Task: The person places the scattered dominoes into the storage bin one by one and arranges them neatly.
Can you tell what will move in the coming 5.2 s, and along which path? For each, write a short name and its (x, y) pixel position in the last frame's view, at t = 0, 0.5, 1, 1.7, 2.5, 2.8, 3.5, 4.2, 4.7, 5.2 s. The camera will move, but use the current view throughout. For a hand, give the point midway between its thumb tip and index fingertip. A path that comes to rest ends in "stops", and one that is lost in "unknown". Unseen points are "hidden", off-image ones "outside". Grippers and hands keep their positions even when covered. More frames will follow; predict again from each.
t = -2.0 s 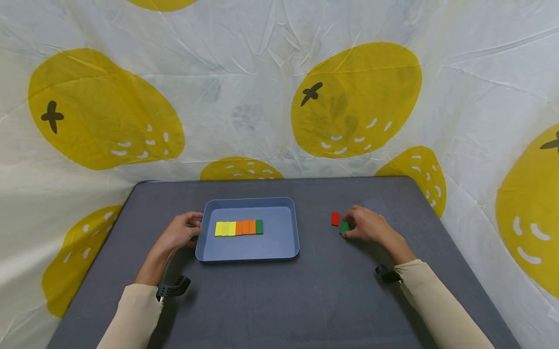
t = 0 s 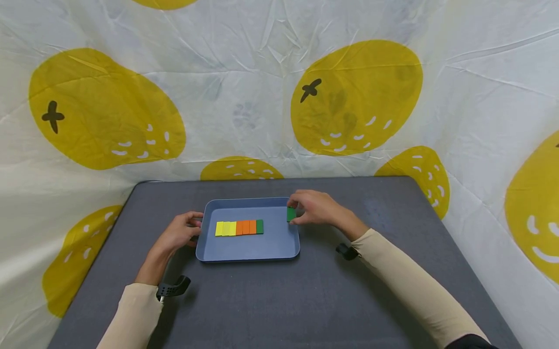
green domino: (291, 214) (279, 218) (269, 222) (266, 224) stops
red domino: (336, 218) (336, 218) (336, 218) (336, 218) (336, 218) (336, 218) (336, 218) (336, 219) (330, 219) (317, 215)
right hand: (296, 218) (283, 220) (275, 224) (271, 228) (293, 219) (307, 219) (334, 217) (340, 221) (335, 220) (322, 217)

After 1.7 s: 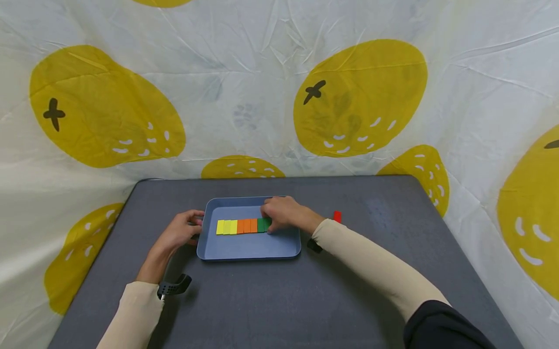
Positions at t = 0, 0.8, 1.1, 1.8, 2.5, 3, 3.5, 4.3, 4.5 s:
red domino: (337, 216) (337, 216) (337, 216) (337, 216) (337, 220) (331, 219) (318, 215) (294, 213) (289, 214)
right hand: (272, 227) (294, 219) (309, 219) (335, 217) (342, 221) (336, 220) (323, 217) (297, 216) (292, 217)

